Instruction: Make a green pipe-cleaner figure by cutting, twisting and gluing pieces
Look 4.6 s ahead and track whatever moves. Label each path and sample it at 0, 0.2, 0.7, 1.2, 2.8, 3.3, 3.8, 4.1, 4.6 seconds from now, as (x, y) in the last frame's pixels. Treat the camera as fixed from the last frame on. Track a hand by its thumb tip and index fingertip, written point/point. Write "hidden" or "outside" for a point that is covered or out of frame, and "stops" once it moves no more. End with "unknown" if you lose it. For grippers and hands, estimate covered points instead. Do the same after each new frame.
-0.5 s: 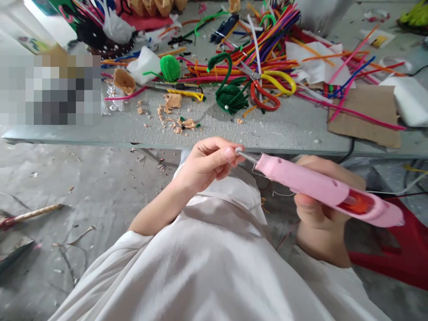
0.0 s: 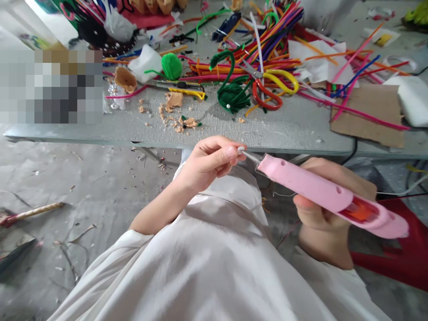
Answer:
pink hot glue gun: (328, 194) (328, 194) (323, 197) (320, 198) (308, 113) stops
dark green pipe-cleaner swan: (233, 94) (233, 94) (233, 94) (233, 94) hidden (249, 158) (249, 161) (248, 164) (252, 153)
small silver rhinestone: (241, 150) (241, 149) (240, 148) (239, 148) (175, 139) (229, 161) (230, 163) (230, 166) (241, 158)
left hand: (237, 146)/(236, 156) (237, 145)/(236, 155) (237, 145)/(235, 155) (238, 144)/(234, 155) (171, 143)/(177, 142) (226, 168)/(228, 167) (226, 169)/(231, 168) (226, 171)/(230, 171) (224, 168)/(224, 141)

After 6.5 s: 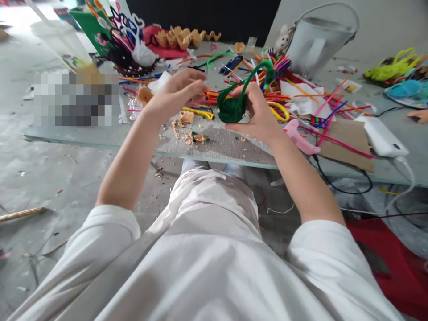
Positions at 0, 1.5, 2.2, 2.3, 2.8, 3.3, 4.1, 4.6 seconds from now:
dark green pipe-cleaner swan: hidden (221, 95) (223, 95) (224, 96) (226, 95) (224, 97) (220, 85) (222, 85)
left hand: (198, 81)/(203, 79) (220, 93)/(220, 97) (220, 94)/(219, 100) (220, 94)/(219, 100) (223, 94)/(220, 105) (221, 99)/(219, 98) (221, 96)/(211, 87) (220, 95)/(212, 90)

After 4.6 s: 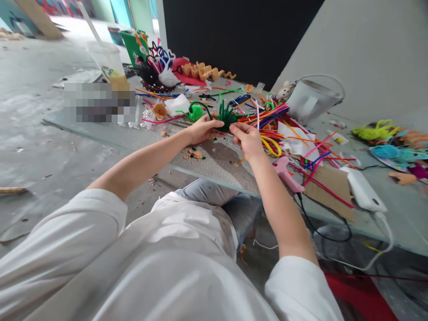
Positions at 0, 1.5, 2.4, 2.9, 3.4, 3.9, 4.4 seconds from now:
dark green pipe-cleaner swan: (226, 118) (223, 127) (224, 123) (224, 123) (224, 122) (224, 118) (225, 118)
left hand: (223, 124)/(218, 119) (226, 128)/(223, 126) (225, 124)/(219, 123) (224, 124)/(219, 123) (223, 123)/(220, 122) (225, 126)/(218, 118) (228, 129)/(218, 119)

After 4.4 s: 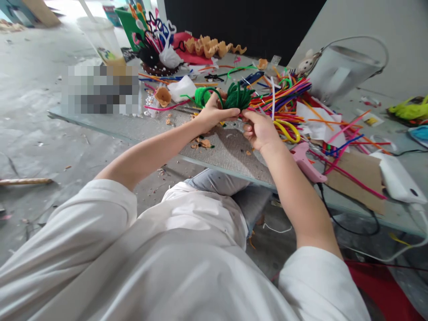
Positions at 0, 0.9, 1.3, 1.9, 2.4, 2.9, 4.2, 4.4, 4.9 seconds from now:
dark green pipe-cleaner swan: (235, 98) (235, 102) (237, 102) (239, 102) (238, 102) (238, 102) (238, 106) stops
right hand: (242, 111)/(244, 113) (243, 113)/(243, 109) (245, 105)/(249, 106) (240, 108)/(244, 111) (242, 107)/(247, 113) (245, 101)/(248, 106) (243, 109)/(245, 111) (246, 109)/(247, 111) (254, 101)/(251, 102)

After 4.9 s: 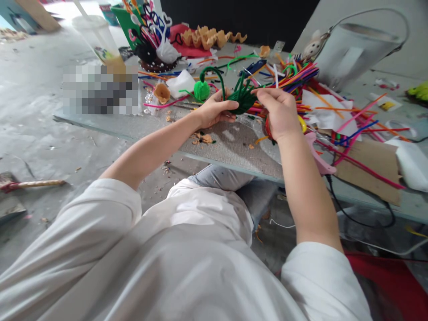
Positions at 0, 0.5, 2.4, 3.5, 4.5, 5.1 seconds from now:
dark green pipe-cleaner swan: (241, 98) (240, 102) (240, 105) (240, 108) (241, 97) (240, 97)
left hand: (238, 104)/(232, 98) (238, 108)/(236, 98) (241, 112)/(240, 100) (244, 116)/(239, 102) (239, 104)/(233, 97) (238, 103)/(233, 98)
right hand: (255, 92)/(252, 93) (242, 106)/(249, 108) (243, 101)/(252, 110) (240, 107)/(248, 110) (261, 87)/(260, 101) (242, 104)/(247, 105)

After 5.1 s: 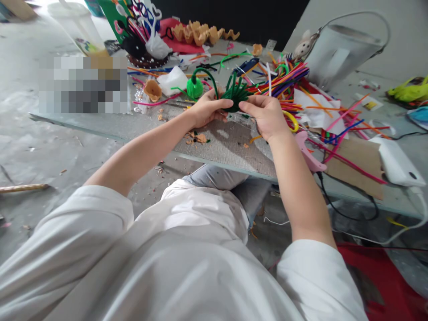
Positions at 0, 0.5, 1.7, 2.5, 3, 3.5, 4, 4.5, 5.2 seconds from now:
dark green pipe-cleaner swan: (234, 96) (234, 99) (241, 113) (244, 119) stops
left hand: (232, 102)/(226, 97) (231, 104)/(228, 97) (219, 96)/(220, 89) (194, 95)/(195, 96) (197, 94)/(193, 97) stops
right hand: (236, 104)/(240, 104) (235, 105)/(244, 111) (235, 133)/(236, 101) (239, 136)/(239, 112) stops

